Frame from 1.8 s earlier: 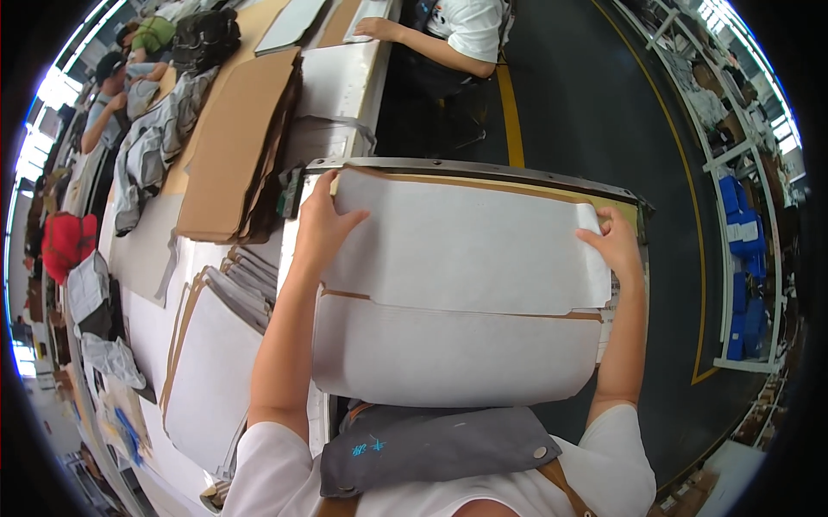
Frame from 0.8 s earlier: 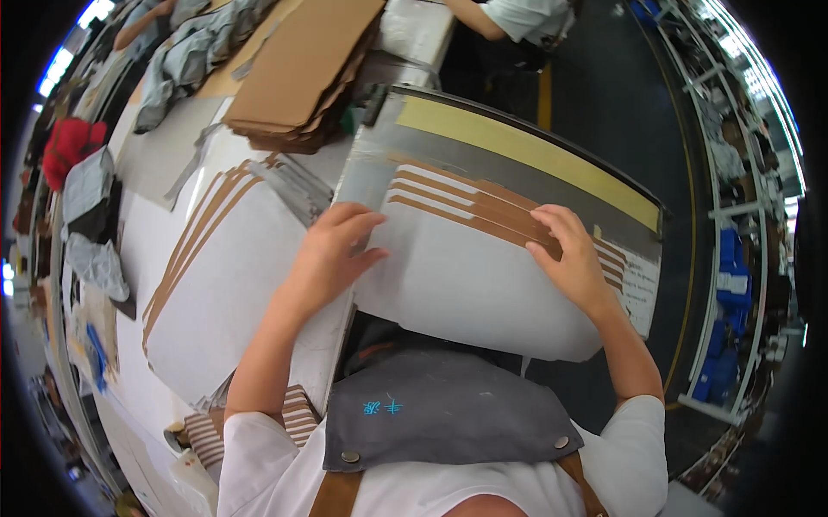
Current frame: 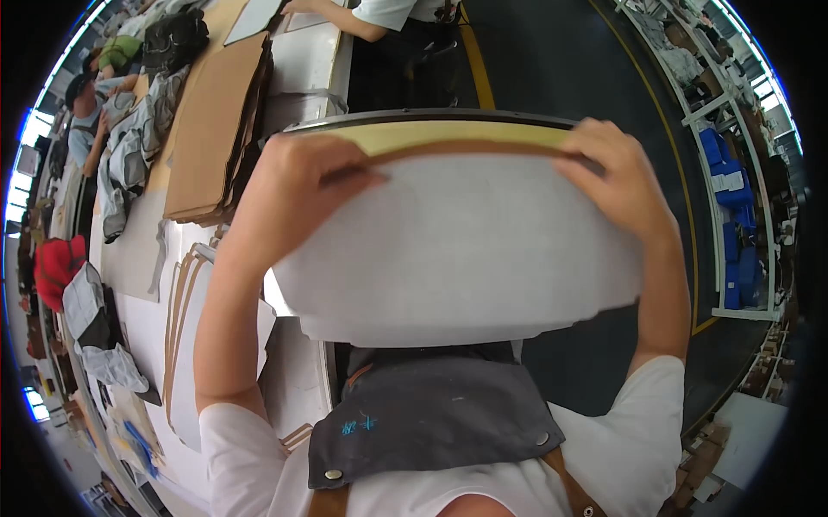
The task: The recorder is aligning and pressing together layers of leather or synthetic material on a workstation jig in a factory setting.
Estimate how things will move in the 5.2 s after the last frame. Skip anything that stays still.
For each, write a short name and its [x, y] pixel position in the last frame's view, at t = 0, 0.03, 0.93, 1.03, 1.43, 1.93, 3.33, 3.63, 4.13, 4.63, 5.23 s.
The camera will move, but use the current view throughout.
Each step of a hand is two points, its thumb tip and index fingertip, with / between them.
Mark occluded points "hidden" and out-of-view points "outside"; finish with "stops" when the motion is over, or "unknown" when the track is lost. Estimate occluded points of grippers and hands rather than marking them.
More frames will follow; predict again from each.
white-backed brown leather panel: [459, 239] [458, 214] [445, 191] [444, 193] [448, 191] [445, 195] [443, 199] [445, 198] [446, 201] [451, 199] [442, 190]
left hand: [376, 209]/[367, 187] [376, 175]/[368, 151] [421, 185]/[412, 145] unknown
right hand: [568, 187]/[566, 174] [552, 159]/[549, 144] [504, 180]/[503, 149] [506, 181]/[505, 150] [504, 183]/[505, 151] stops

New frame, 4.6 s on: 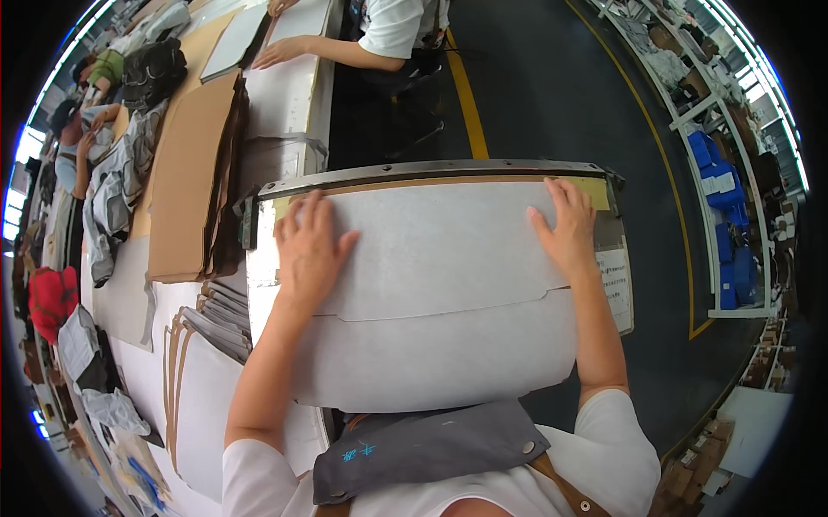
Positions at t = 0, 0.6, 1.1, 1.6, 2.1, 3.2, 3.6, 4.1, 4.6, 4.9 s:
white-backed brown leather panel: [437, 249] [428, 239] [376, 304] [221, 421] [209, 398] stops
white-backed brown leather panel: [437, 362] [437, 362] [437, 362] [437, 362] [437, 362] [440, 249] [463, 222] [433, 236] [438, 242] [437, 244]
left hand: [351, 237]/[325, 202] [319, 226]/[293, 209] [200, 329]/[198, 315] [183, 482]/[186, 480] [316, 359]/[299, 330] [416, 261]/[415, 210] [459, 360]/[474, 328] [425, 253]/[409, 206] [421, 240]/[406, 198] [418, 242]/[407, 200]
right hand: [528, 216]/[542, 183] [548, 206]/[562, 193] [606, 166]/[607, 164] [229, 319]/[237, 310] [442, 292]/[433, 251] [517, 194]/[521, 189] [529, 140]/[534, 139] [496, 216]/[491, 185] [499, 229]/[498, 193] [499, 230]/[499, 195]

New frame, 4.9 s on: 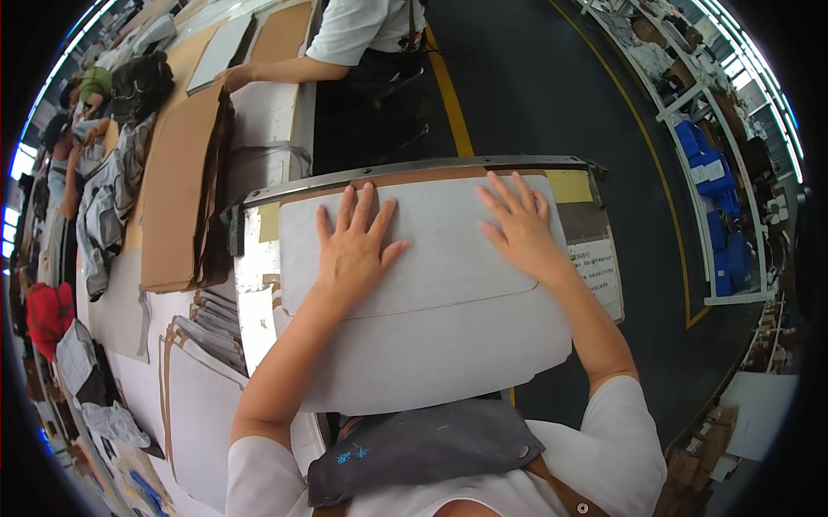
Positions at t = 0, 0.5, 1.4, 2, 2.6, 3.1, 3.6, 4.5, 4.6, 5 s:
white-backed brown leather panel: [420, 243] [422, 245] [415, 246] [419, 247] [420, 247] [417, 248] [422, 247] [193, 414] stops
white-backed brown leather panel: [433, 358] [433, 358] [433, 358] [433, 358] [433, 358] [433, 358] [433, 358] [400, 344] stops
left hand: [401, 242]/[388, 201] [397, 246]/[383, 203] [405, 245]/[385, 202] [394, 248]/[376, 204] [396, 246]/[369, 207] [323, 227]/[291, 199] [305, 223]/[292, 202] [319, 306]/[322, 285] [338, 301]/[343, 285] [344, 295]/[348, 289]
right hand: [482, 226]/[481, 191] [480, 230]/[479, 193] [490, 228]/[487, 192] [481, 232]/[478, 195] [484, 231]/[487, 196] [523, 202]/[539, 173] [544, 185]/[547, 172] [393, 286]/[383, 268] [385, 290]/[379, 277] [379, 290]/[382, 286]

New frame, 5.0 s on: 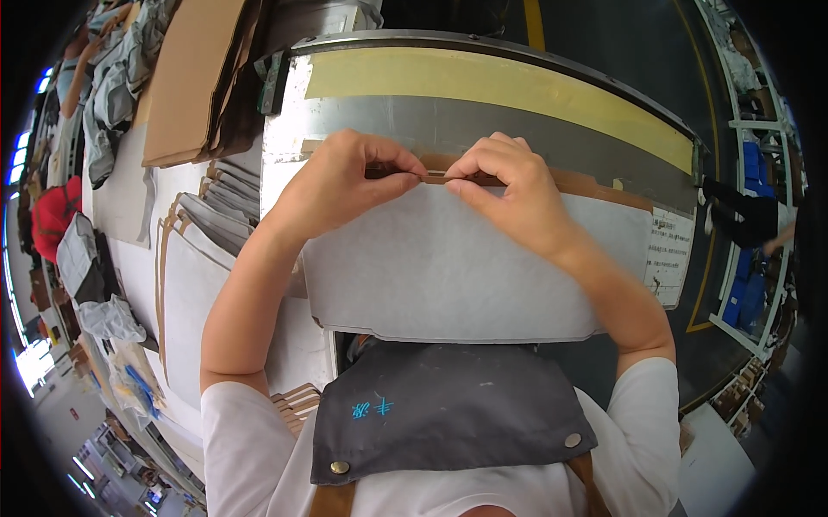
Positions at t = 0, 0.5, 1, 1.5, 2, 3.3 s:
white-backed brown leather panel: [463, 258] [463, 262] [467, 263] [487, 258] [477, 251] [476, 254]
left hand: [408, 184]/[413, 178] [409, 179]/[405, 181] [417, 171]/[405, 181] [331, 164]/[325, 161] [307, 241]/[311, 224] [430, 216]/[431, 166]
right hand: [454, 188]/[459, 183] [453, 189]/[461, 190] [465, 184]/[472, 186] [631, 201]/[628, 194] [651, 238]/[656, 247] [545, 234]/[556, 184]

